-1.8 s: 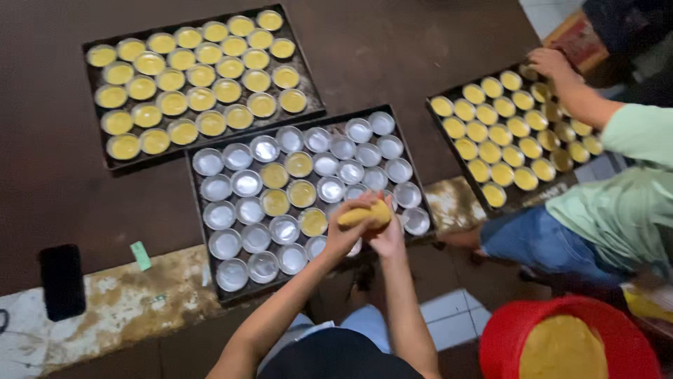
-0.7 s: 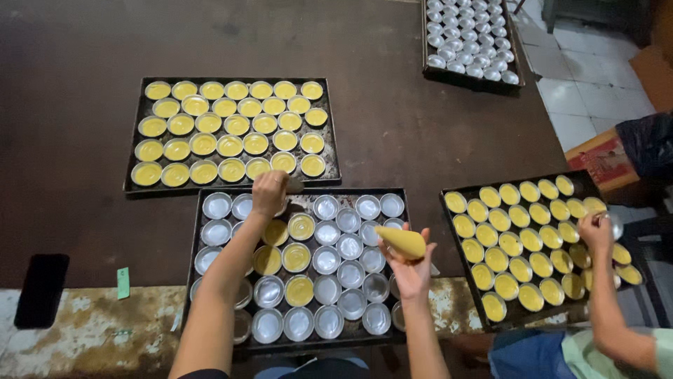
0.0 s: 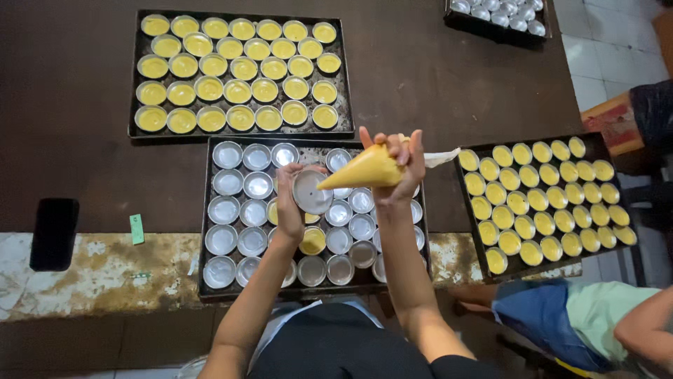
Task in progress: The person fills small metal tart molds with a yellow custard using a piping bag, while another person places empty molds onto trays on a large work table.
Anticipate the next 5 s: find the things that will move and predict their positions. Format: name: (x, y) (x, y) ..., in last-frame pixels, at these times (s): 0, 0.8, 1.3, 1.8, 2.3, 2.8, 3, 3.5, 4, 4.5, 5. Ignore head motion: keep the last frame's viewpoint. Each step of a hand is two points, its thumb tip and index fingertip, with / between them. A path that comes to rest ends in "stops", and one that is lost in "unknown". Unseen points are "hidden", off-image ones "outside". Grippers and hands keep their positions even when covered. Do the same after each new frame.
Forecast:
piping bag of yellow custard: (368, 168) (346, 191) (360, 193) (344, 191) (357, 195) (415, 210) (437, 222) (404, 203) (341, 182) (344, 198) (342, 180)
small metal tart mold: (312, 191) (323, 202) (318, 205) (326, 215) (319, 203) (305, 159) (311, 156) stops
small metal tart mold: (285, 156) (285, 156) (285, 156) (285, 156) (285, 156) (289, 156) (290, 156) (297, 151) (313, 194) (309, 200) (315, 207)
left hand: (277, 170)/(300, 168) (281, 180)/(300, 163) (275, 185)/(297, 162) (289, 184)/(318, 168) (280, 175)/(310, 159) (287, 132)/(284, 139) (284, 146)/(276, 142) (293, 147)/(291, 137) (281, 174)/(303, 174) (274, 177)/(297, 173) (279, 182)/(300, 178)
right hand: (423, 135)/(405, 165) (386, 161)/(372, 203) (391, 157)/(377, 203) (390, 161)/(370, 203) (414, 159)/(390, 204) (442, 197)/(440, 204) (472, 204)/(462, 212) (440, 188)/(428, 195) (381, 146)/(367, 182) (375, 161)/(366, 201) (391, 150)/(372, 190)

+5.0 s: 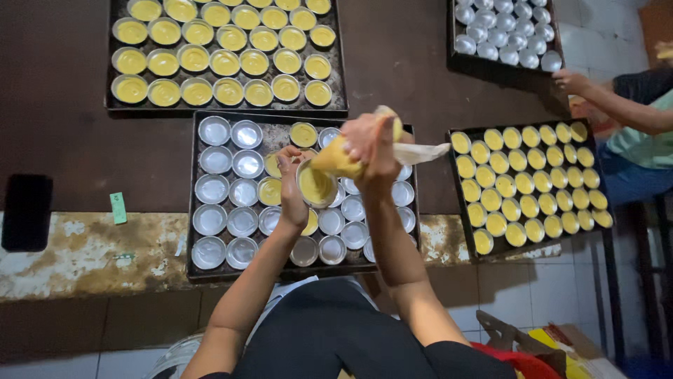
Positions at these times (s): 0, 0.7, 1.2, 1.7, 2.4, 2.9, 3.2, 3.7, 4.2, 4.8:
piping bag of yellow custard: (345, 156) (390, 179) (427, 211) (373, 160) (332, 159) (343, 169) (340, 178) (371, 170) (429, 202) (405, 190)
small metal tart mold: (317, 183) (277, 145) (277, 134) stops
small metal tart mold: (246, 134) (246, 134) (253, 135) (294, 151) (303, 171) (301, 176) (305, 174) (257, 146) (254, 131) (254, 131)
small metal tart mold: (214, 131) (214, 131) (214, 131) (214, 131) (214, 131) (214, 131) (214, 131) (214, 131) (221, 129) (200, 109)
left hand: (277, 158)/(297, 154) (248, 123)/(257, 131) (247, 132)/(236, 134) (269, 139)/(284, 128) (263, 154)/(283, 149) (262, 155)/(285, 149) (266, 155)/(288, 148) (227, 126)/(246, 140) (214, 129)/(200, 125) (183, 101)/(178, 99)
right hand: (396, 126)/(375, 167) (411, 157)/(431, 118) (459, 214)/(455, 209) (426, 137)/(404, 151) (366, 120)/(350, 160) (367, 124)/(358, 170) (363, 130)/(348, 173) (399, 131)/(400, 116) (470, 175)/(474, 158) (434, 187)/(429, 184)

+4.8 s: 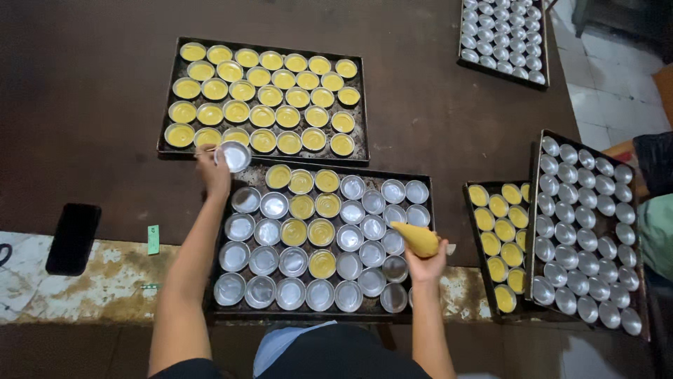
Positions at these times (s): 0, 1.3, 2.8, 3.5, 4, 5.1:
piping bag of yellow custard: (417, 239) (343, 218) (447, 234) (385, 222) (342, 211) (347, 208)
small metal tart mold: (232, 157) (321, 225) (251, 178) stops
small metal tart mold: (245, 199) (245, 199) (247, 203) (271, 193) (313, 219) (321, 227)
left hand: (219, 149)/(215, 147) (288, 204)/(306, 199) (241, 196)/(233, 194) (259, 181)/(258, 177) (279, 203)/(301, 194) (285, 211)/(304, 197)
right hand: (447, 238)/(441, 235) (394, 184)/(376, 221) (475, 240)/(469, 227) (414, 204)/(407, 207) (387, 171)/(366, 209) (391, 172)/(367, 203)

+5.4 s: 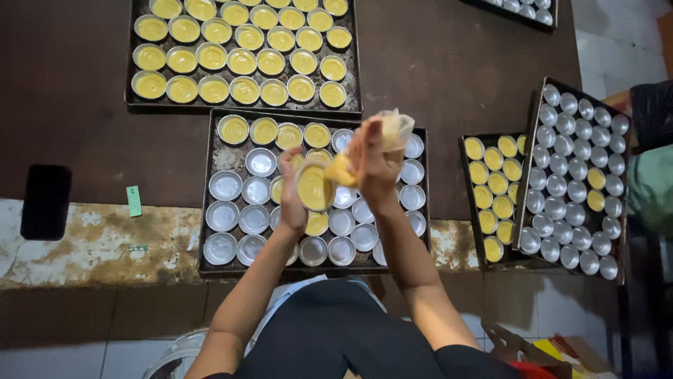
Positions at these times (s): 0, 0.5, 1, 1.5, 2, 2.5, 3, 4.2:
piping bag of yellow custard: (349, 165) (420, 173) (373, 163) (351, 154) (345, 142) (332, 146) (335, 164) (361, 173)
small metal tart mold: (314, 185) (234, 158) stops
left hand: (275, 168)/(296, 151) (227, 144)/(200, 137) (345, 162)/(351, 157) (337, 132)/(349, 109) (357, 123)/(370, 152) (322, 127)/(326, 141) (307, 107)/(309, 122) (268, 144)/(266, 139)
right hand: (378, 126)/(361, 164) (449, 131)/(446, 132) (364, 168)/(359, 157) (339, 174)/(347, 156) (328, 160)/(326, 141) (340, 136)/(331, 146) (327, 156)/(327, 116) (390, 159)/(378, 153)

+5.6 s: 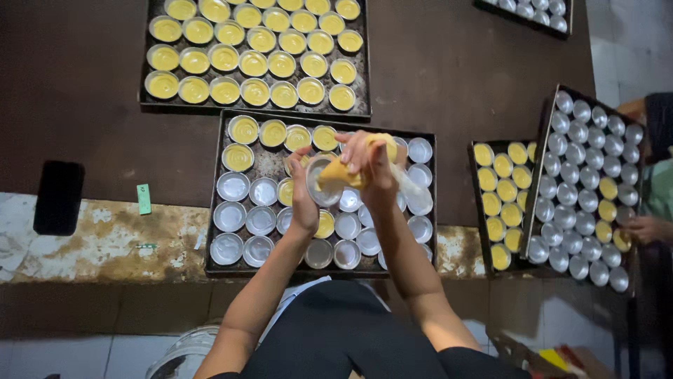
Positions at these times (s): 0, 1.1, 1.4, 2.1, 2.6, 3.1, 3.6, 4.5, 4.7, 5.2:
piping bag of yellow custard: (347, 171) (359, 185) (349, 176) (408, 187) (418, 204) (403, 197) (386, 185) (370, 160) (354, 169) (346, 176)
small metal tart mold: (324, 180) (322, 183) (326, 191) (242, 187) (267, 163) stops
small metal tart mold: (264, 191) (264, 191) (264, 191) (264, 191) (267, 191) (260, 176) (277, 168) (323, 173) (325, 177) (324, 182)
left hand: (290, 163)/(308, 151) (285, 165)/(303, 150) (298, 160)/(324, 155) (222, 170)/(243, 171) (259, 173)/(251, 168) (256, 168)/(254, 165) (260, 151)/(278, 146) (285, 150)/(313, 136) (288, 154)/(307, 135) (291, 157)/(308, 142)
right hand: (384, 151)/(360, 177) (393, 142)/(357, 173) (363, 154)/(354, 145) (433, 183)/(430, 187) (443, 191)/(441, 200) (428, 185)/(426, 191) (414, 166)/(409, 176) (438, 124)/(406, 160) (413, 134)/(382, 174) (405, 147)/(373, 183)

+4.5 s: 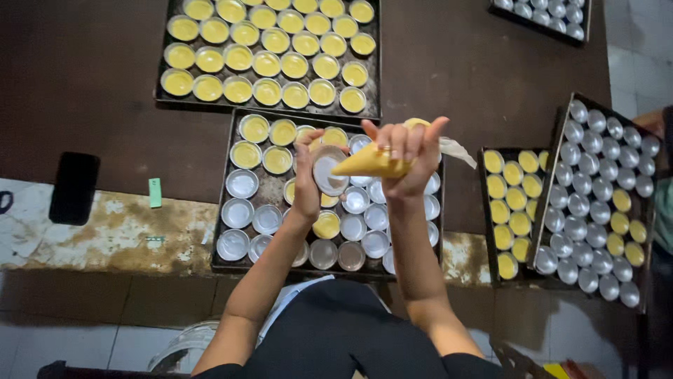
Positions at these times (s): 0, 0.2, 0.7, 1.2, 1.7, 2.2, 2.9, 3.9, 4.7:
piping bag of yellow custard: (376, 159) (360, 167) (352, 174) (370, 167) (397, 191) (449, 185) (355, 164) (346, 183) (376, 185)
small metal tart mold: (329, 169) (332, 174) (331, 180) (331, 183) (266, 185) (270, 191) stops
small metal tart mold: (242, 183) (242, 183) (242, 183) (242, 183) (242, 183) (243, 186) (312, 175) (317, 183) (264, 189)
left hand: (293, 146)/(322, 134) (296, 150)/(316, 133) (299, 154)/(316, 140) (293, 159)/(312, 141) (236, 159)/(247, 153) (236, 174)/(230, 169) (278, 152)/(305, 149) (283, 162)/(303, 153) (245, 160)/(250, 159)
right hand: (447, 125)/(413, 160) (421, 134)/(388, 173) (412, 147)/(379, 182) (418, 139)/(388, 175) (447, 153)/(418, 175) (496, 186)/(486, 168) (411, 122)/(391, 160) (378, 146)/(360, 184) (400, 149)/(409, 135)

